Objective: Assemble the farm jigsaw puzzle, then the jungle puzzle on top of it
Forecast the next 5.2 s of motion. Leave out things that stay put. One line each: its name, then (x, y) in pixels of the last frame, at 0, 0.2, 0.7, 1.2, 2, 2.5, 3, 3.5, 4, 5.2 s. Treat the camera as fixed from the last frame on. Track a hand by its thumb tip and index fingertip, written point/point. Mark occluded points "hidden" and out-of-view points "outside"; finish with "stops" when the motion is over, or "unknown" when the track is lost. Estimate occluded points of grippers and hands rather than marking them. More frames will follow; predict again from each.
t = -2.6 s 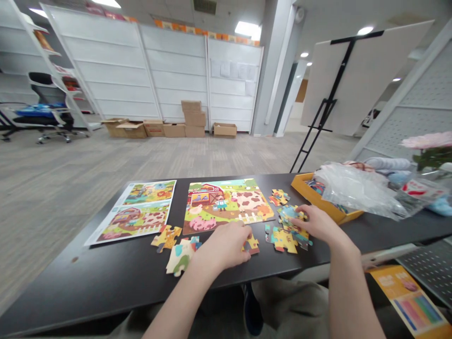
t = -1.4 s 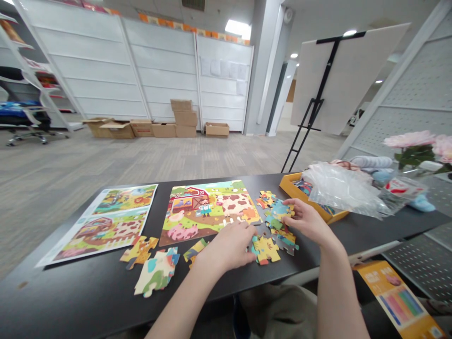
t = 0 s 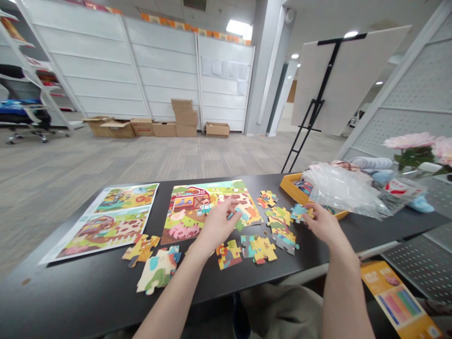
green, blue and cream striped puzzle piece: (239, 218) (239, 216) (236, 218) (219, 234) (225, 253) (230, 257) stops
green foliage puzzle piece: (280, 216) (280, 216) (282, 216) (282, 216) (281, 210) (280, 219) (249, 228) (218, 225) (240, 192) (237, 187)
left hand: (239, 212)/(241, 205) (241, 212)/(242, 205) (238, 209)/(240, 203) (221, 227)/(226, 227) (227, 268)/(234, 245) (230, 271)/(236, 248) (235, 242)/(238, 214) (222, 232)/(225, 207) (212, 226)/(218, 201) (194, 216)/(198, 203)
right hand: (303, 213)/(303, 208) (304, 212)/(306, 205) (287, 220)/(280, 213) (280, 220)/(280, 211) (282, 213)/(281, 207) (274, 228)/(277, 219) (254, 215)/(258, 213) (227, 211)/(233, 211) (245, 192)/(251, 191) (247, 190)/(247, 190)

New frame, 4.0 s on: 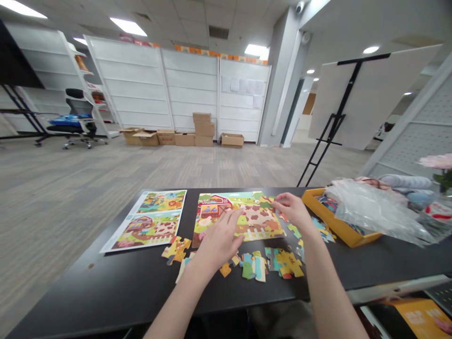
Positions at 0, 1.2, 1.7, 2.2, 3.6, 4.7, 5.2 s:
green foliage puzzle piece: (268, 204) (260, 199) (260, 198) stops
left hand: (239, 234)/(245, 211) (224, 223)/(227, 211) (223, 224)/(228, 212) (224, 224)/(227, 213) (228, 224)/(232, 213) (217, 248)/(218, 243) (230, 273)/(231, 249)
right hand: (269, 203)/(274, 203) (267, 201)/(267, 201) (259, 204)/(261, 199) (259, 204)/(263, 202) (304, 216)/(304, 215) (266, 232)/(265, 230) (265, 228)/(265, 229)

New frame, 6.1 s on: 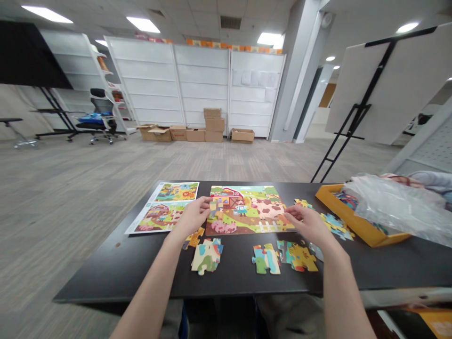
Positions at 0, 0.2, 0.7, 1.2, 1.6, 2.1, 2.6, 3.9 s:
cream corner puzzle piece with green tree: (205, 258) (205, 258) (205, 258) (205, 258) (205, 258) (205, 258) (208, 257) (232, 230)
left hand: (210, 210)/(214, 202) (208, 210)/(214, 201) (210, 214)/(213, 207) (212, 214)/(214, 210) (211, 213)/(214, 210) (210, 238)/(210, 232) (200, 271)/(204, 246) (223, 228)/(230, 212)
right hand: (285, 213)/(284, 215) (284, 213)/(283, 215) (283, 213)/(282, 215) (281, 213)/(281, 216) (278, 213)/(277, 214) (272, 211)/(271, 213) (274, 212)/(273, 214) (237, 232)/(237, 223)

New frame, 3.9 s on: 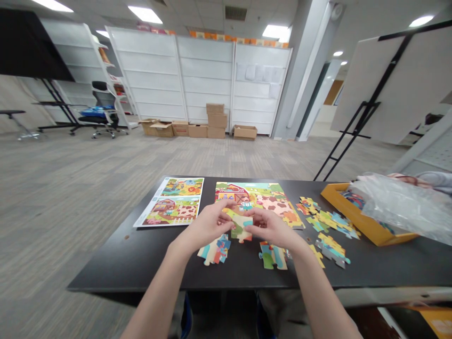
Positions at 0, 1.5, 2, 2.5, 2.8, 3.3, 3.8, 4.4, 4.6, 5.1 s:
cream corner puzzle piece with green tree: (240, 226) (222, 186) (221, 186) (219, 185) stops
cream puzzle piece with teal and coral stripes: (212, 251) (212, 251) (212, 251) (212, 251) (212, 251) (212, 251) (213, 250) (211, 229) (212, 212) (239, 177)
cream puzzle piece with blue patch: (222, 247) (222, 247) (222, 247) (222, 247) (222, 247) (222, 247) (222, 247) (224, 234) (220, 234) (220, 234)
left hand: (231, 224)/(238, 208) (222, 217)/(223, 207) (222, 217)/(223, 209) (221, 218)/(223, 210) (221, 218)/(223, 210) (215, 214)/(218, 205) (205, 259)/(210, 239) (209, 224)/(211, 220) (207, 206)/(208, 202) (204, 207)/(205, 196)
right hand: (245, 228)/(244, 219) (232, 185)/(233, 183) (226, 191)/(227, 187) (228, 190)/(226, 187) (230, 190)/(227, 187) (231, 189)/(227, 186) (230, 189)/(226, 184) (222, 183)/(222, 182) (213, 194)/(209, 193) (240, 178)/(236, 173)

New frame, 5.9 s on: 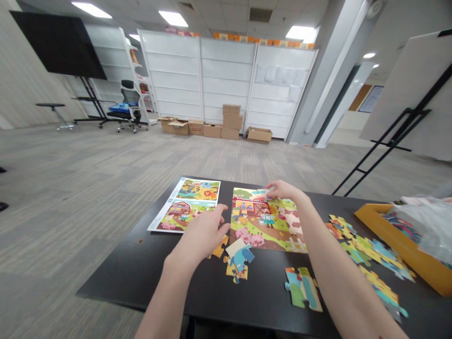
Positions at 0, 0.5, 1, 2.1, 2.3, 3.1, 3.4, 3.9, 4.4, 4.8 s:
cream puzzle piece with blue patch: (240, 251) (240, 251) (240, 252) (245, 229) (247, 211) (278, 196) stops
left hand: (226, 225)/(228, 210) (226, 225)/(227, 211) (236, 262)/(230, 249) (237, 224)/(236, 219) (232, 216)/(231, 212) (238, 218)/(239, 216) (239, 219)/(238, 217) (236, 219)/(236, 216) (233, 228)/(232, 228) (226, 276)/(233, 253)
right hand: (267, 196)/(266, 192) (264, 194)/(265, 191) (257, 196)/(257, 193) (246, 224)/(243, 216) (246, 210)/(246, 204) (280, 193)/(277, 191) (278, 196)/(277, 193) (271, 199)/(271, 194) stops

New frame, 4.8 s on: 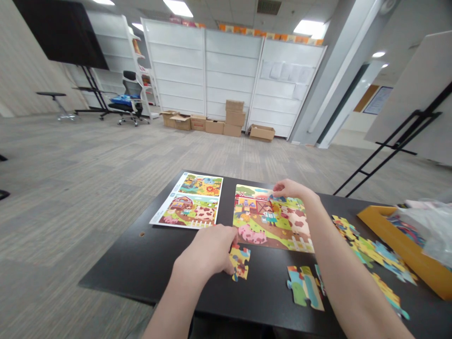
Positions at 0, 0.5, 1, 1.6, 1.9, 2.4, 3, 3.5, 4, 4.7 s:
yellow puzzle piece with brown monkey: (239, 261) (243, 269) (255, 226) (268, 212) (270, 213) (268, 212) (267, 211) (266, 210) stops
left hand: (228, 272)/(236, 250) (232, 275)/(237, 255) (246, 222)/(246, 213) (240, 214)/(242, 205) (242, 215)/(245, 206) (245, 217)/(246, 209) (246, 218)/(247, 212) (247, 220)/(248, 214) (247, 221)/(249, 215) (248, 223)/(249, 218)
right hand: (272, 197)/(274, 194) (272, 185)/(272, 183) (267, 201)/(258, 195) (268, 203)/(269, 200) (272, 205)/(273, 202) (272, 204)/(273, 202) (274, 217)/(270, 201) (272, 216)/(270, 202) (269, 214)/(268, 201) (270, 213)/(264, 200)

